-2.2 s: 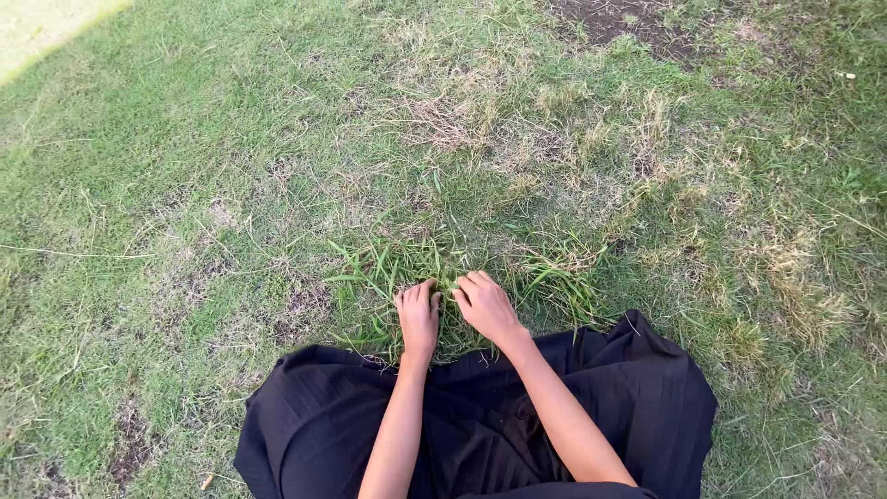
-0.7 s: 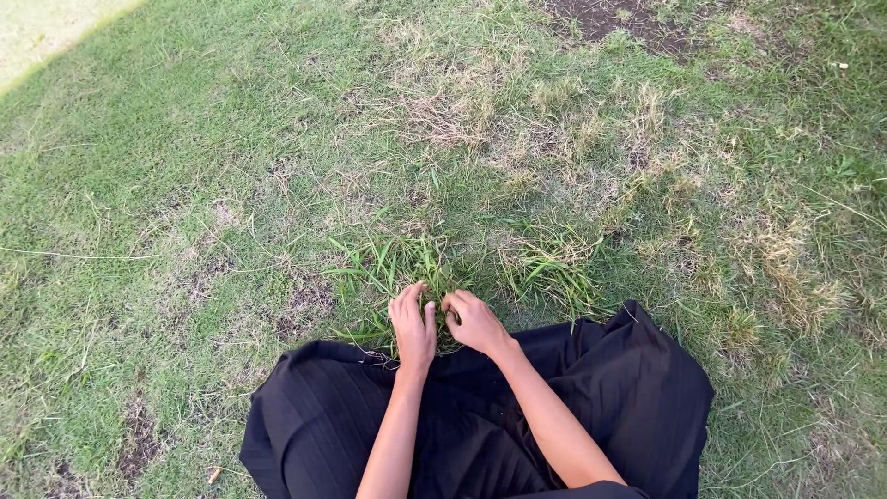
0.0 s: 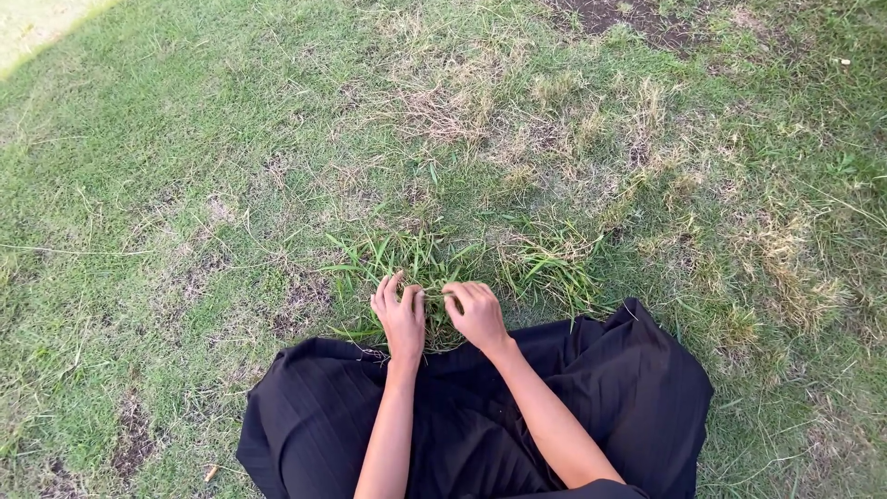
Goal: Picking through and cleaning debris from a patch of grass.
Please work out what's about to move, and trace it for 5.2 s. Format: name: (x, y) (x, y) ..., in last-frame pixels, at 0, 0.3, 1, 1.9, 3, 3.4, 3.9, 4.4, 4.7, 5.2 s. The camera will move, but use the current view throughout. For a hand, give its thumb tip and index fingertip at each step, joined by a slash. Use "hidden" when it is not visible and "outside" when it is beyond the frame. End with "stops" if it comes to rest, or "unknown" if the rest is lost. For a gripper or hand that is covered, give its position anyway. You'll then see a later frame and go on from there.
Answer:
thin grass stem: (432, 290) (436, 287) (434, 291) (433, 280) (439, 279) (450, 283) (462, 284) (462, 283) (464, 277) (487, 269)
left hand: (421, 292)/(417, 288) (420, 293)/(417, 290) (427, 293)/(425, 285) (416, 314)/(414, 271) (436, 284)/(431, 271) (448, 285)/(440, 283) (461, 293)/(456, 284) (459, 294)/(458, 285) (449, 291)/(446, 277) (424, 296)/(405, 275)
right hand: (447, 296)/(446, 290) (452, 289)/(453, 279) (443, 296)/(444, 290) (449, 291)/(447, 280) (448, 279)/(452, 276) (458, 287)/(463, 283) (472, 282)/(473, 278) (475, 285)/(469, 278) (490, 270)/(482, 260) (503, 266)/(502, 248)

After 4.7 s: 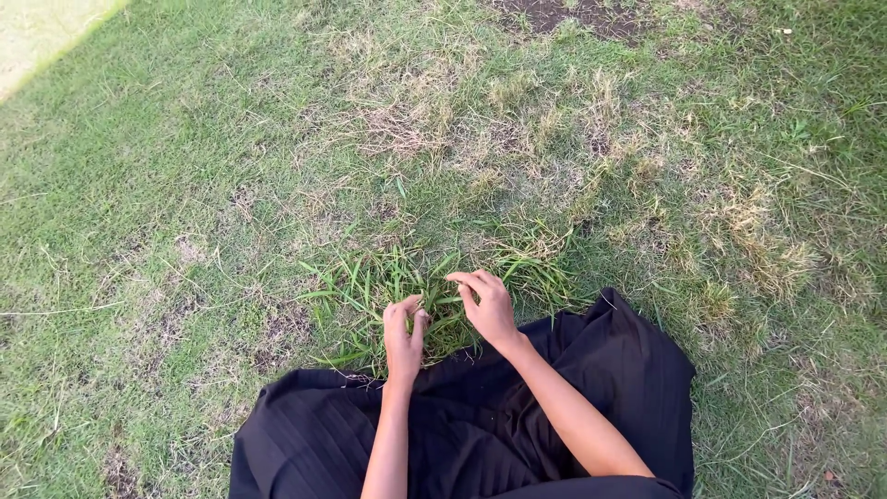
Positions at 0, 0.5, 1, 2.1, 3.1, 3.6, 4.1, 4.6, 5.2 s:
thin grass stem: (435, 295) (455, 286) (467, 296) (460, 295) (549, 258) (550, 259) hidden hidden hidden
left hand: (422, 311)/(418, 297) (397, 320)/(374, 302) (457, 320)/(456, 313) (423, 291)/(421, 289) (514, 253)/(513, 251) (519, 256)/(515, 245) (504, 264)/(503, 257) (453, 279)/(454, 270) (396, 308)/(396, 300)
right hand: (460, 286)/(450, 276) (471, 281)/(467, 264) (479, 283)/(479, 276) (486, 296)/(488, 291) (581, 260)/(580, 258) (578, 269)/(577, 259) (556, 266)/(552, 255) (510, 278)/(501, 270) (444, 314)/(434, 310)

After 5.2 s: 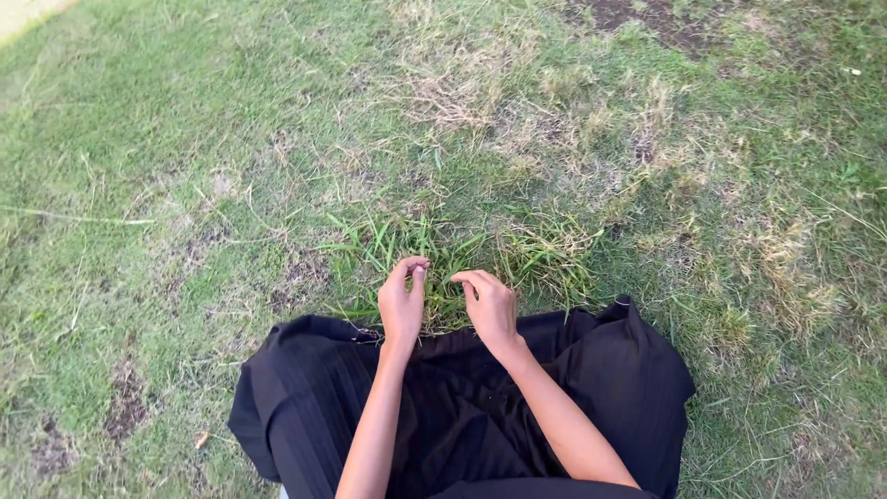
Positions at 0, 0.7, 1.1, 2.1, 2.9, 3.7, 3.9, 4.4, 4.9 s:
leafy green grass sprig: hidden hidden (453, 289) (449, 280) (404, 291) (402, 297) (403, 299) (407, 296) (424, 294)
left hand: (420, 267)/(421, 259) (451, 306)/(451, 294) (446, 298)/(445, 287) (431, 289)/(435, 279) (420, 287)/(421, 286) (419, 291)/(423, 291) (423, 293)/(425, 295) stops
right hand: (464, 282)/(455, 277) (465, 305)/(466, 298) (464, 289)/(465, 284) (467, 277)/(468, 271) (451, 299)/(456, 289) (460, 296)/(464, 295) (463, 296)/(468, 295) (447, 308)/(450, 301) (455, 299)/(459, 294)

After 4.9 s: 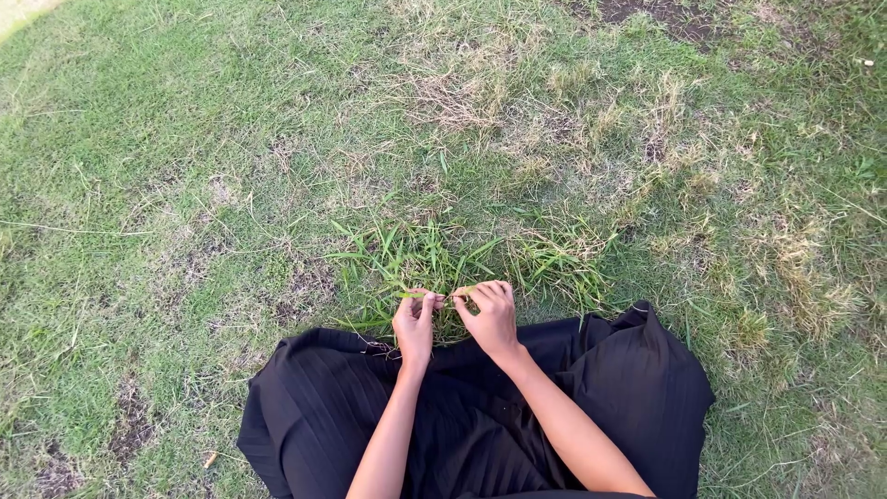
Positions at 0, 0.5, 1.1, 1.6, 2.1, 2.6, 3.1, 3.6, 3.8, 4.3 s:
leafy green grass sprig: (424, 295) (433, 286) (446, 298) (456, 300) (459, 293) (458, 292) (464, 285) (489, 257) (503, 252) (546, 243)
left hand: (429, 293)/(432, 294) (442, 297)/(436, 294) (446, 304)/(446, 298) (448, 305)/(443, 298) (448, 301)/(440, 303) (453, 303)/(444, 300) (453, 299)/(445, 293) (480, 291)/(472, 285) (499, 287)/(491, 280) (535, 278)/(529, 272)
right hand: (456, 299)/(460, 293) (453, 302)/(455, 296) (457, 299)/(456, 294) (454, 300)/(454, 295) (471, 284)/(472, 280) (468, 287)/(473, 283) (471, 285)/(475, 280) (490, 277)/(501, 276) (507, 270)/(517, 261) (551, 254)/(560, 235)

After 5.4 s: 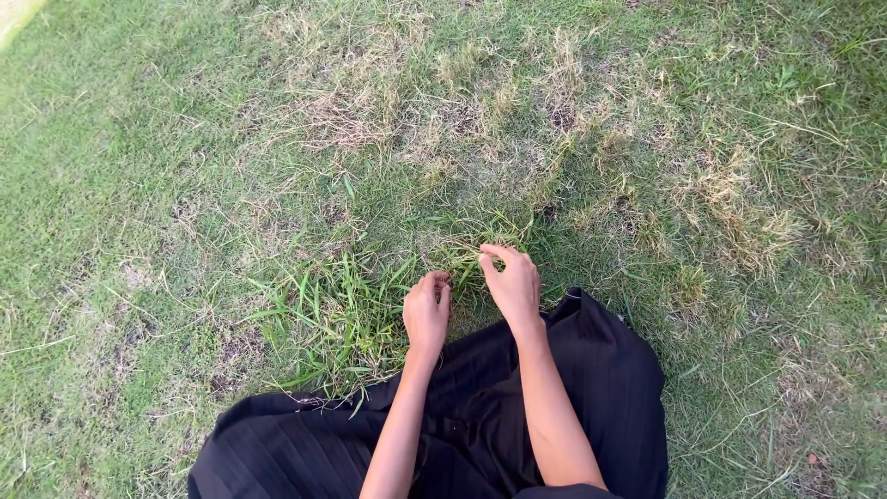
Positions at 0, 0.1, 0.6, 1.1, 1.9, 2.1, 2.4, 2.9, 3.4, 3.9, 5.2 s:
long grass stalk with blades: hidden hidden hidden hidden hidden hidden hidden hidden hidden (366, 342) (377, 328)
left hand: (447, 287)/(443, 278) (446, 288)/(442, 276) (452, 290)/(448, 279) (441, 291)/(436, 278) (352, 333)/(347, 322) (330, 344)/(326, 333) (325, 352)/(322, 342) (345, 358)/(342, 351) (349, 355)/(347, 349) (366, 354)/(357, 345) (368, 350)/(359, 341)
right hand: (482, 256)/(483, 248) (481, 258)/(484, 249) (484, 262)/(482, 249) (472, 258)/(466, 250) (392, 303)/(385, 295) (374, 322)/(363, 311) (357, 339)/(346, 329) (368, 355)/(362, 335) (367, 358)/(367, 349) (370, 344)/(373, 334) (376, 327)/(373, 331)

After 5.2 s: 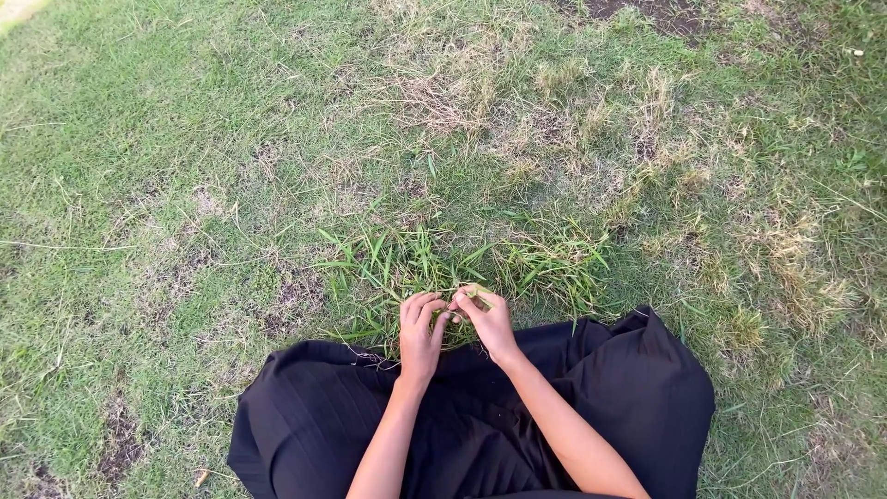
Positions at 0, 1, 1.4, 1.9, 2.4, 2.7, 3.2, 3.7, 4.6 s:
long grass stalk with blades: (460, 295) (474, 289) (477, 290) (453, 300) (440, 301) (446, 295) (486, 276) (531, 260) (563, 252)
left hand: (447, 314)/(442, 303) (447, 314)/(445, 306) (448, 316)/(444, 307) (433, 309)/(429, 305) (420, 302)/(417, 301) (425, 301)/(422, 296) (466, 280)/(462, 275) (508, 266)/(505, 258) (530, 259)/(535, 246)
right hand: (459, 295)/(454, 298) (501, 271)/(496, 269) (507, 268)/(502, 265) (471, 297)/(471, 286) (455, 310)/(459, 303) (466, 299)/(468, 297) (505, 279)/(508, 275) (549, 262)/(554, 260) (586, 259)/(588, 257)

